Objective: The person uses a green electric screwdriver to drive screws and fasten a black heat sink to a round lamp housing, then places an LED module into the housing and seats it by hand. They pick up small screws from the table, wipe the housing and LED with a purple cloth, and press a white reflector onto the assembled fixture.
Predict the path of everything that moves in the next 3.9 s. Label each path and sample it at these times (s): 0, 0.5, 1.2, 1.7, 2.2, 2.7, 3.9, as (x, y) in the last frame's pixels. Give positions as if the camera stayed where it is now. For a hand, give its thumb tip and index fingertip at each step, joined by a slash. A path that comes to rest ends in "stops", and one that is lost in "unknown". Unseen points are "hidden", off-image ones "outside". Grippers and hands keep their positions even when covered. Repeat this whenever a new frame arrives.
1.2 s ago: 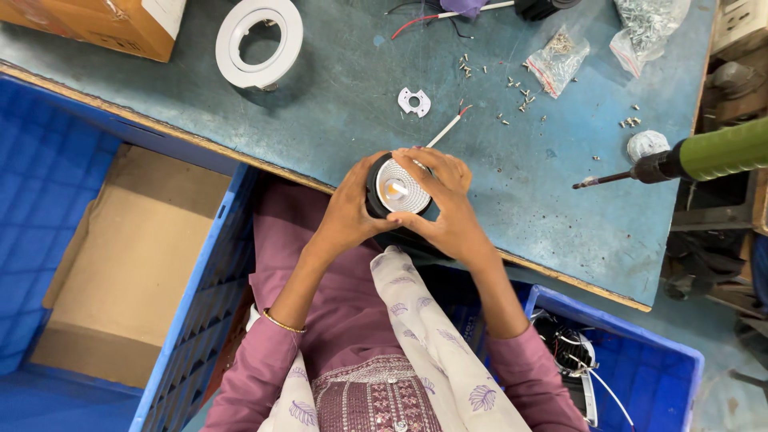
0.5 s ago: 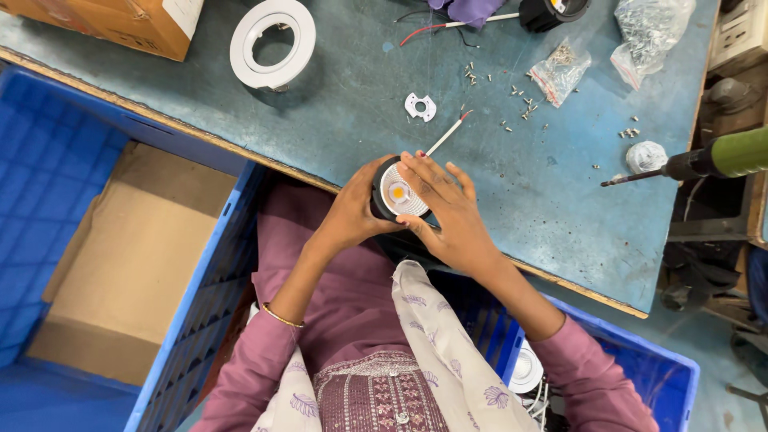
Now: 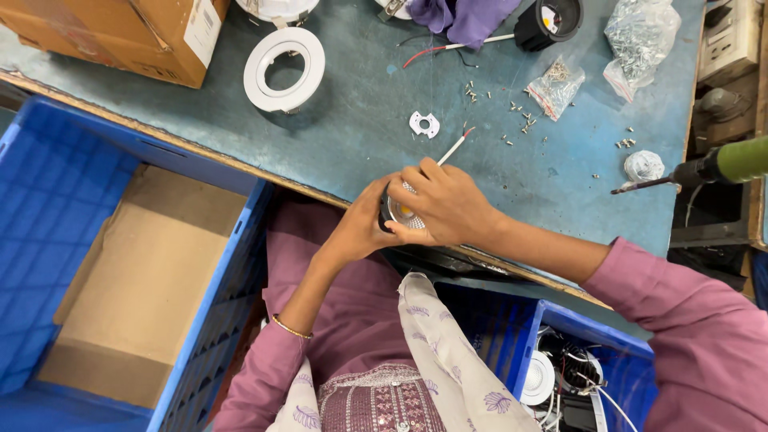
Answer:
black lamp housing with white cable: (403, 205) (405, 206) (500, 220) (519, 224) (522, 213) (476, 205) (466, 209)
white faceted reflector: (408, 205) (411, 205) (466, 222) (484, 220) hidden hidden hidden
white trim ring with spring clips: (284, 70) (284, 70) (284, 70) (301, 62) (457, 200) (460, 206) (460, 212)
left hand: (406, 233)/(400, 175) (417, 234)/(405, 177) (350, 101)/(282, 42) (291, 35)/(299, 48) (439, 191)/(451, 179) (451, 247)/(459, 152) (463, 249)/(459, 164)
right hand: (389, 228)/(400, 189) (402, 202)/(421, 173) (521, 231)/(499, 189) (540, 234)/(524, 196) (505, 243)/(553, 183) (471, 232)/(487, 172) (462, 236)/(468, 166)

